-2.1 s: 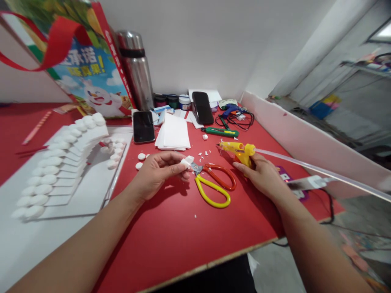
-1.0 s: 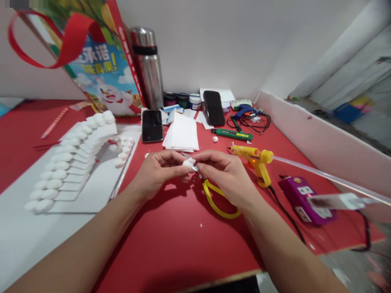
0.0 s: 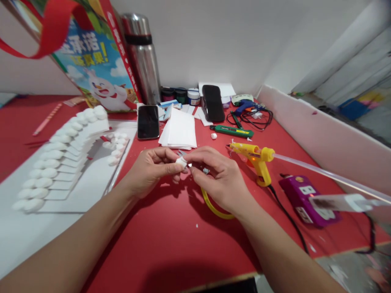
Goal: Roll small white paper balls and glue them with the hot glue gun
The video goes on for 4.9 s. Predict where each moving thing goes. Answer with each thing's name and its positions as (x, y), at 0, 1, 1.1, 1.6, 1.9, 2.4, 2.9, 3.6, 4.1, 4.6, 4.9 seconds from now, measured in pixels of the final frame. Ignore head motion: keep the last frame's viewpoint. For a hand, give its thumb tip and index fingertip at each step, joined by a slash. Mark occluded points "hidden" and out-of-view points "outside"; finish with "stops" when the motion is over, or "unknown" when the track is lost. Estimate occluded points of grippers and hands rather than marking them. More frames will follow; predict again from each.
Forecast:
left hand: (186, 167)/(179, 166) (185, 169)/(178, 171) (185, 169)/(179, 173) (182, 162)/(178, 163) (182, 161)/(178, 164) (184, 163)/(182, 163) (184, 162)/(183, 157) (192, 170)/(185, 165) (190, 168)/(184, 165) (186, 164)/(180, 160) (189, 166)/(185, 163)
right hand: (192, 167)/(182, 164) (197, 171)/(182, 166) (198, 172)/(182, 168) (192, 167)/(184, 158) (194, 173)/(179, 160) (196, 173)/(181, 163) (197, 171)/(182, 161) (197, 165)/(196, 162) (196, 167)/(190, 161) (191, 161)/(199, 161) (201, 149)/(205, 159)

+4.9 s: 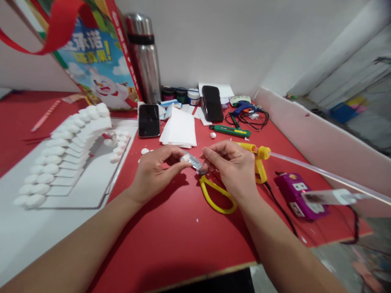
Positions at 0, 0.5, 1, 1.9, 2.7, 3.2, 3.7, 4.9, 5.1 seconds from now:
left hand: (190, 163)/(186, 160) (193, 165)/(189, 162) (192, 165)/(187, 160) (188, 154)/(189, 150) (189, 158)/(193, 154) (193, 161)/(198, 157) (191, 160)/(197, 154) (187, 152)/(186, 156) (183, 151)/(184, 157)
right hand: (202, 147)/(206, 156) (201, 156)/(202, 142) (193, 162)/(189, 147) (191, 158)/(192, 148) (189, 158)/(192, 156) (190, 158)/(197, 159) (191, 158)/(193, 155) (210, 155)/(214, 159) (215, 160)/(219, 164)

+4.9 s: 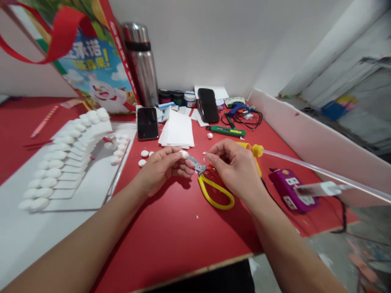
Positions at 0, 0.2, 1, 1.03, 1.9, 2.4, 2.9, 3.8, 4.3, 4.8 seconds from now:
small white paper ball: (184, 154) (183, 154) (193, 163) (194, 164) (192, 158) (192, 159) (194, 161) (197, 166) stops
scissors with yellow and red handles: (206, 177) (206, 177) (216, 179) (216, 180) (218, 189) (216, 188) (216, 190) (214, 191) (216, 193) (218, 196)
left hand: (186, 152)/(185, 156) (182, 151)/(183, 157) (191, 169)/(189, 159) (190, 168)/(189, 159) (190, 163)/(187, 157) (190, 163)/(187, 156) (193, 166)/(186, 162) (196, 171)/(192, 165) (197, 173)/(193, 169) (198, 176)/(195, 170)
right hand: (207, 155)/(212, 158) (213, 159)/(217, 163) (228, 195)/(223, 175) (229, 195)/(224, 174) (200, 222)/(210, 170) (198, 224)/(209, 172) (195, 213)/(207, 180) (188, 205)/(209, 183) (193, 204)/(210, 187) (195, 206)/(210, 185)

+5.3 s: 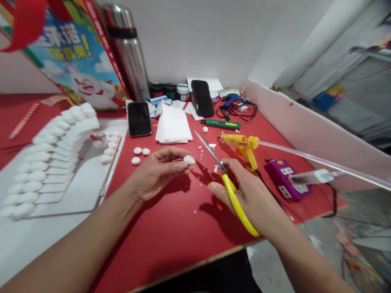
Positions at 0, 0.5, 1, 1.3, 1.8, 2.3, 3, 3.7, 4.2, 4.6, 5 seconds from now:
small white paper ball: (189, 160) (184, 155) (178, 149) (177, 147) (175, 147) (176, 142) (179, 149) (178, 148) (178, 146) (171, 141) (175, 143)
scissors with yellow and red handles: (227, 176) (214, 170) (206, 165) (200, 171) (200, 171) (200, 171) (200, 171) (200, 171) (200, 171) (200, 171) (210, 165)
left hand: (189, 165)/(186, 156) (183, 157)/(181, 150) (183, 154)/(177, 145) (178, 149)/(176, 145) (177, 146)/(173, 151) (179, 149)/(179, 142) (181, 152)/(183, 146) (179, 145)/(176, 154) (178, 149)/(178, 143) (172, 143)/(172, 141) (172, 145)/(172, 139)
right hand: (209, 182)/(220, 173) (211, 174)/(217, 165) (201, 166)/(214, 166) (191, 139)/(183, 137) (173, 150)/(175, 147) (180, 147)/(179, 143) (179, 144)/(187, 152) (177, 154)/(176, 148) (179, 147)/(177, 148) (197, 165)/(209, 158) (212, 181)/(218, 167)

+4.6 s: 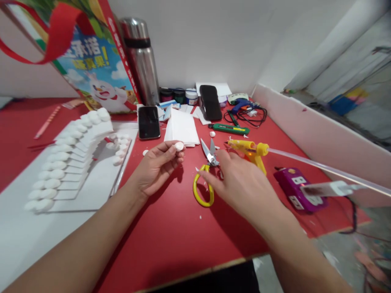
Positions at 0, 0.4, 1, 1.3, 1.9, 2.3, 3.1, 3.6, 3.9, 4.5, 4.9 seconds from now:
small white paper ball: (180, 146) (183, 148) (186, 152) (188, 154) (191, 155) stops
scissors with yellow and red handles: (213, 168) (218, 171) (229, 179) (211, 181) (211, 182) (211, 180) (210, 183) (214, 187) (225, 183) (213, 183) (213, 183)
left hand: (181, 148)/(180, 146) (181, 150)/(180, 144) (186, 156)/(184, 150) (187, 158)/(185, 149) (188, 162)/(186, 154) (186, 162)/(187, 151) (188, 161)/(188, 154) (190, 162)/(190, 158) (189, 164)/(189, 157) (189, 164)/(185, 154) (190, 164)/(187, 154)
right hand: (204, 170)/(216, 164) (219, 187)/(225, 173) (217, 190)/(224, 169) (194, 201)/(208, 171) (198, 193)/(209, 169) (195, 193)/(208, 166) (194, 194)/(207, 174) (199, 197)/(211, 173) (210, 185)/(219, 176) (193, 199)/(211, 168) (195, 195)/(210, 170)

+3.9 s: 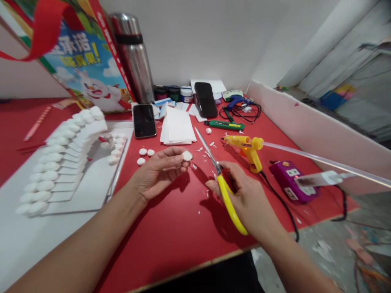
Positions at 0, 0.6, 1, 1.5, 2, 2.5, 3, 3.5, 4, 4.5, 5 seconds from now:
scissors with yellow and red handles: (222, 177) (210, 178) (210, 178) (210, 179) (212, 181) (226, 168) (217, 166) (213, 170) stops
left hand: (186, 159)/(185, 153) (185, 159)/(181, 150) (187, 159)/(183, 150) (186, 157)/(184, 151) (186, 157)/(186, 152) (185, 159)/(188, 151) (187, 157)/(187, 148) (187, 157)/(186, 152) (186, 153)/(184, 150) (185, 153)/(180, 146) (187, 155)/(188, 149)
right hand: (207, 180)/(215, 171) (191, 194)/(207, 163) (193, 190)/(207, 166) (196, 189)/(207, 168) (200, 190)/(209, 170) (221, 173)/(229, 161) (215, 169)/(223, 169) (182, 153)/(186, 153) (186, 148)/(189, 151) (184, 154)/(185, 152) (184, 150)/(189, 153)

